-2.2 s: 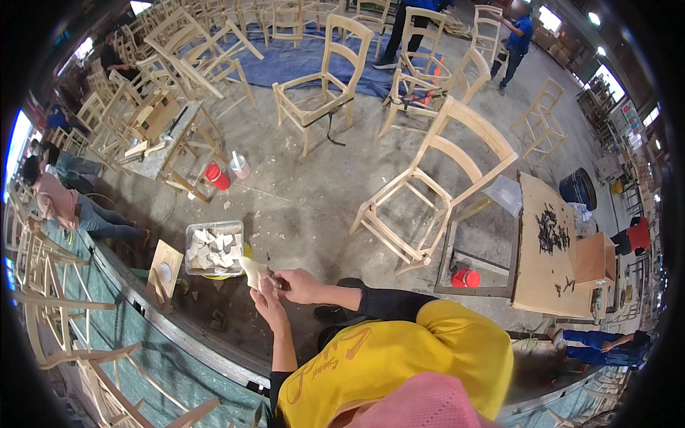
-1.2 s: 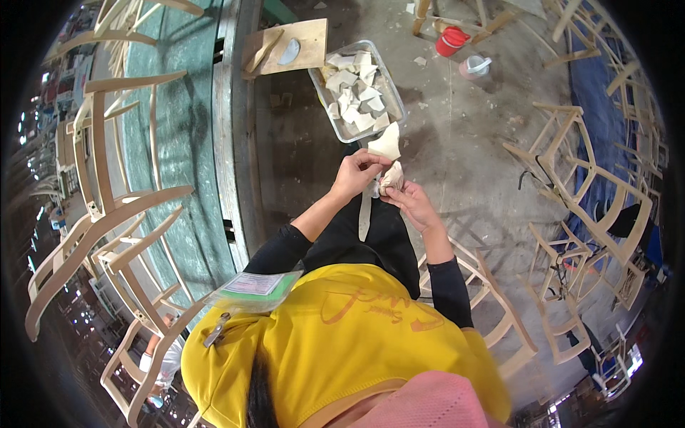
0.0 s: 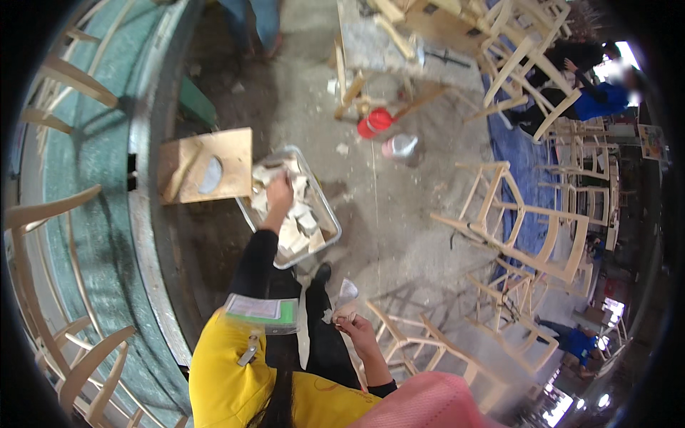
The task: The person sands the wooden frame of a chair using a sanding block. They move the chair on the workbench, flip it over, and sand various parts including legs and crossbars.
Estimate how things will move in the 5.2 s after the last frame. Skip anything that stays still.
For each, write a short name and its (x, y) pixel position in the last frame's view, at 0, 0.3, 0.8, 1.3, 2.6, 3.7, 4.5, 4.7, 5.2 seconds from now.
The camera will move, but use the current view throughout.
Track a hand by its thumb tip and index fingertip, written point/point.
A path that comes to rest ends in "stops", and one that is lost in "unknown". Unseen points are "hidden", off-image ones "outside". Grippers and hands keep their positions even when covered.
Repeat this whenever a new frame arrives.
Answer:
folded cream sanding pad: (344, 311) (346, 309) (293, 360) outside (202, 418) outside outside outside outside
folded gray sandpaper disc: (348, 290) (345, 289) (281, 353) outside hidden (200, 414) stops
small square cream sanding pad: hidden (240, 248) hidden hidden hidden hidden outside outside outside
left hand: (288, 178)/(286, 175) (238, 251)/(236, 250) (240, 402)/(242, 397) (319, 427)/(323, 424) outside outside outside outside outside
right hand: (340, 320)/(337, 316) (342, 320)/(337, 310) (296, 367)/(290, 359) outside (207, 420)/(203, 416) outside outside outside outside

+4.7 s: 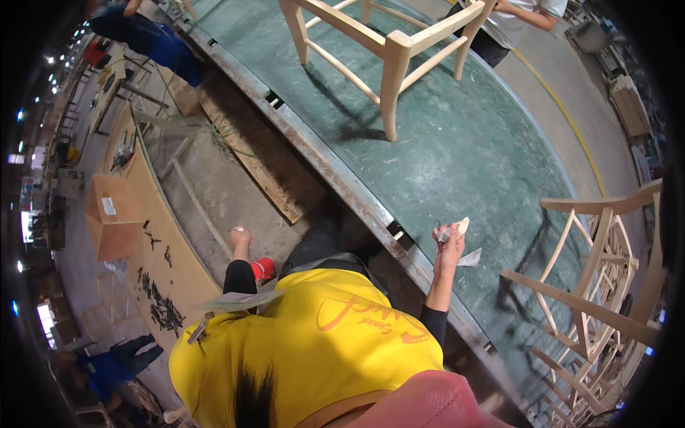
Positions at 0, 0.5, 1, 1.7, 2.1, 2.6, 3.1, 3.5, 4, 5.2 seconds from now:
unfinished wooden chair frame: (391, 37) (391, 37) (391, 37) (391, 37) (363, 28) (412, 24) stops
folded cream sanding pad: (461, 227) (439, 185) (412, 136) (391, 55) (395, 60) (419, 88) (369, 169) (393, 191) (416, 207) (415, 212)
small square cream sanding pad: (240, 229) (255, 184) (258, 178) (261, 178) (255, 184) (253, 189) hidden hidden hidden hidden
left hand: (246, 228)/(244, 226) (262, 184)/(261, 185) (264, 178)/(262, 180) (267, 177)/(264, 178) (260, 183)/(258, 184) (257, 187)/(256, 190) (291, 140)/(287, 153) (295, 135)/(291, 147) (313, 139)/(306, 149) (316, 142)/(309, 149)
right hand: (455, 225)/(451, 222) (429, 185)/(425, 185) (405, 135)/(394, 144) (382, 53)/(388, 44) (390, 55)/(393, 47) (406, 82)/(408, 77) (360, 168)/(365, 165) (385, 189)/(382, 189) (410, 206)/(406, 204) (408, 210)/(408, 207)

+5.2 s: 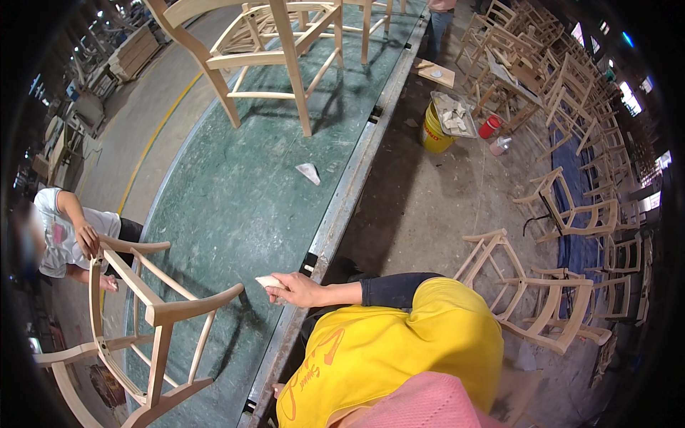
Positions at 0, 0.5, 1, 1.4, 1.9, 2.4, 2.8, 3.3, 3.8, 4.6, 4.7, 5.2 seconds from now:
folded cream sanding pad: (269, 281) (267, 284) (269, 285) (269, 288) (268, 294) (265, 302) (266, 300) (272, 300) (233, 318) (165, 388) stops
small square cream sanding pad: hidden hidden (282, 381) (284, 383) (288, 385) (293, 387) (296, 386) (309, 386) (320, 387) (318, 396) (319, 398) (314, 394)
left hand: (270, 362)/(279, 365) (271, 364)/(279, 367) (272, 365)/(278, 368) (274, 369)/(280, 372) (278, 375)/(283, 377) (283, 383)/(287, 385) (292, 386)/(294, 388) (303, 388)/(306, 392) (316, 390)/(321, 394) (314, 400)/(318, 401) (315, 401)/(318, 403) (311, 398)/(314, 400)
right hand: (269, 290)/(269, 288) (267, 292)/(269, 290) (269, 293)/(270, 292) (269, 297)/(271, 297) (268, 302)/(270, 301) (266, 310)/(269, 309) (269, 306)/(263, 299) (269, 306)/(267, 304) (233, 326)/(229, 324) (165, 392)/(163, 387) stops

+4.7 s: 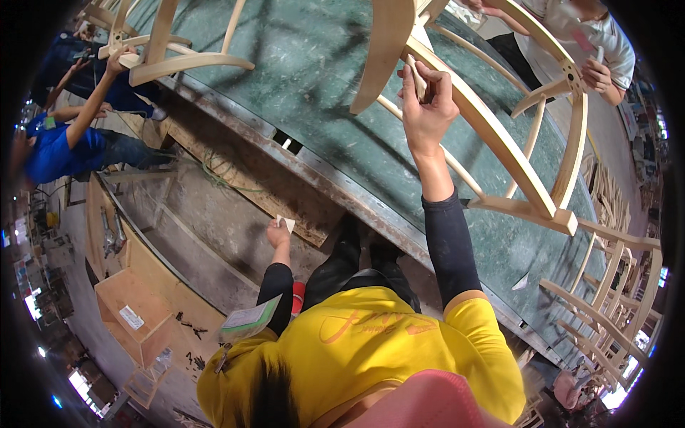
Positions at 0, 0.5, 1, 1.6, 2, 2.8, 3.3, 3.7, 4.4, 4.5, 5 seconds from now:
folded cream sanding pad: (417, 77) (414, 73) (415, 77) (411, 76) (555, 109) hidden hidden hidden hidden hidden (532, 213)
small square cream sanding pad: (287, 224) (289, 215) (283, 219) (283, 217) (299, 174) (401, 124) (420, 90) (431, 75) (411, 110) (402, 129) (360, 208)
left hand: (283, 218)/(278, 221) (283, 210)/(279, 211) (280, 213)/(275, 214) (281, 210)/(277, 212) (298, 171)/(294, 170) (400, 122)/(391, 114) (418, 90)/(409, 81) (426, 78)/(430, 73) (409, 106)/(409, 101) (392, 121)/(392, 116) (353, 197)/(351, 192)
right hand: (405, 71)/(417, 74) (400, 61)/(412, 68) (405, 66)/(415, 72) (410, 84)/(420, 84) (541, 99)/(543, 100) (516, 123)/(522, 122) (515, 125)/(520, 125) (514, 127)/(520, 127) (519, 128)/(523, 129) (515, 120)/(521, 120) (538, 198)/(539, 202)

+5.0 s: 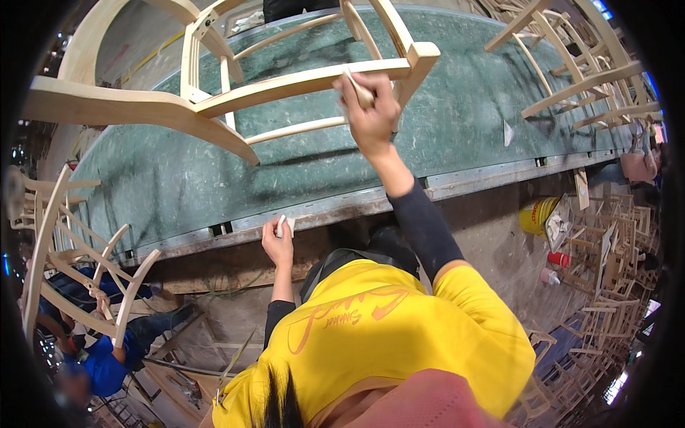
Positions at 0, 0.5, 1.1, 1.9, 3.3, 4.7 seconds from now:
unfinished wooden chair frame: (268, 88) (268, 88) (264, 93) (298, 71) (300, 79) (277, 41)
folded cream sanding pad: (360, 91) (470, 96) (407, 37) (405, 12) hidden (455, 126)
small square cream sanding pad: (286, 226) (236, 182) (194, 158) (229, 131) (331, 152) (331, 152)
left hand: (283, 222)/(279, 220) (231, 183)/(230, 184) (186, 158)/(189, 150) (215, 133)/(218, 126) (230, 88)/(213, 86) (205, 24)/(202, 31)
right hand: (345, 77)/(354, 77) (457, 85)/(464, 88) (385, 24)/(395, 27) (403, 4)/(410, 6) (422, 69)/(418, 62) (505, 124)/(508, 123)

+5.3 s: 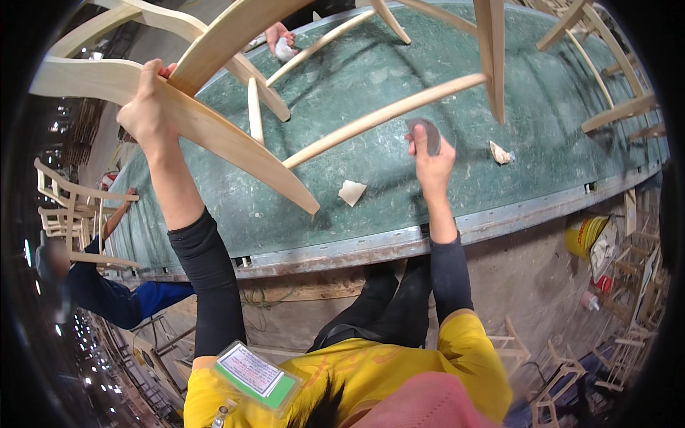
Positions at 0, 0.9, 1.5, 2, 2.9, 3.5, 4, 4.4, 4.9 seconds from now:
unfinished wooden chair frame: (278, 80) (271, 85) (268, 86) (268, 86) (258, 68) (360, 159) (379, 152) stops
folded cream sanding pad: (500, 153) (500, 153) (500, 153) (500, 153) (500, 153) (500, 153) (500, 153) (498, 164) (413, 253)
folded gray sandpaper disc: (427, 133) (375, 118) (368, 123) (373, 127) (348, 149) (563, 238) (539, 162) (506, 165) (427, 239)
small square cream sanding pad: (351, 193) (351, 193) (351, 193) (351, 193) (351, 193) (351, 193) (351, 193) (352, 194) (382, 230)
left hand: (157, 61)/(159, 68) (155, 50)/(156, 59) (157, 49)/(156, 57) (157, 51)/(158, 59) (162, 46)/(164, 52) (296, 164)/(263, 162) (345, 233)/(323, 223) (370, 202)/(364, 185) (379, 239)/(375, 233)
right hand: (421, 124)/(414, 128) (365, 110)/(374, 116) (372, 102)/(373, 112) (374, 98)/(378, 118) (353, 125)/(361, 130) (562, 164)/(538, 161) (517, 149)/(527, 151) (499, 167)/(507, 163) (429, 235)/(432, 233)

